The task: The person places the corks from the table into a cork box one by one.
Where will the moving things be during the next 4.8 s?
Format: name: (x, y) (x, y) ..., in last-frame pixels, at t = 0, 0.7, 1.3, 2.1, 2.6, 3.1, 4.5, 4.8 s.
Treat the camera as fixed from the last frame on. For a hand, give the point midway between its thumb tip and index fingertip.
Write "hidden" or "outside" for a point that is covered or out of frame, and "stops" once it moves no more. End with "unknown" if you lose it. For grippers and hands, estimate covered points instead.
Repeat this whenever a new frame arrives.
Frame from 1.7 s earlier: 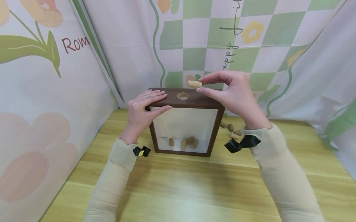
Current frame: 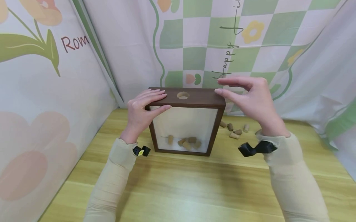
light tan cork: (234, 136) (234, 136) (234, 136) (234, 136) (234, 135) (234, 135) (233, 92) (225, 85)
right hand: (225, 87) (249, 105) (247, 129) (242, 134) (243, 135) (243, 134) (246, 95) (238, 89)

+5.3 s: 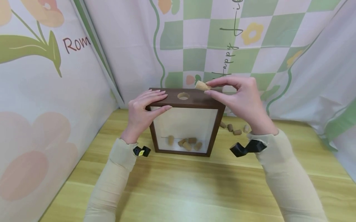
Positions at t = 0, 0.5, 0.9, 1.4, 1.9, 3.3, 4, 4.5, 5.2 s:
light tan cork: (202, 86) (190, 89) (178, 114) (164, 144) stops
right hand: (215, 89) (201, 88) (197, 89) (209, 89) (230, 91) (276, 128) (276, 142) stops

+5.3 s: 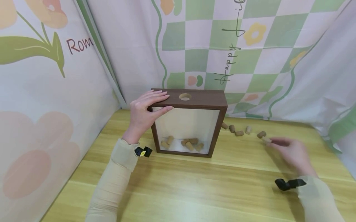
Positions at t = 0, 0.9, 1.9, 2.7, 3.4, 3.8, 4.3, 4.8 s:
pale beige cork: (266, 140) (247, 114) (208, 82) (189, 116) (176, 141) stops
right hand: (276, 141) (257, 116) (220, 83) (201, 87) (239, 89) (253, 102) (250, 124) (247, 131)

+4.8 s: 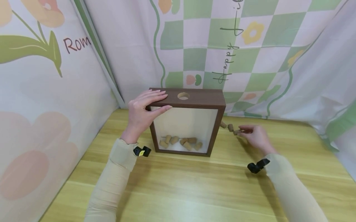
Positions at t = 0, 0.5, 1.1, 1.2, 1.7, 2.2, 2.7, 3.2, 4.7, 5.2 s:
brown cork: (238, 132) (237, 134) (237, 115) (237, 110) (233, 87) (213, 78) (193, 81) (184, 97) (180, 146) (180, 146)
right hand: (246, 130) (245, 133) (247, 115) (247, 110) (245, 87) (225, 77) (204, 82) (194, 90) (258, 99) (270, 112)

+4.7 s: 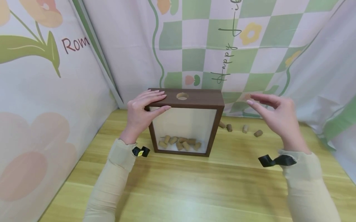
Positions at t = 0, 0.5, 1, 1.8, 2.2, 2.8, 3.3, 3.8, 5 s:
dark brown cork: (258, 133) (258, 133) (258, 133) (258, 133) (258, 133) (258, 133) (257, 119) (248, 104) (193, 84)
right hand: (257, 99) (267, 111) (271, 122) (266, 129) (265, 130) (265, 129) (265, 116) (257, 101) (203, 84)

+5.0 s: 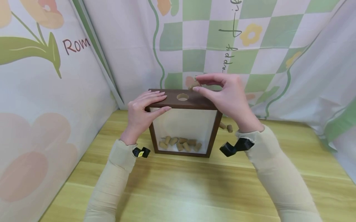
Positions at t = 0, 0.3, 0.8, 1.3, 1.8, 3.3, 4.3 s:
dark brown cork: (194, 85) (187, 89) (176, 116) (166, 142) stops
right hand: (203, 84) (195, 87) (197, 88) (219, 84) (247, 88) (254, 127) (254, 120)

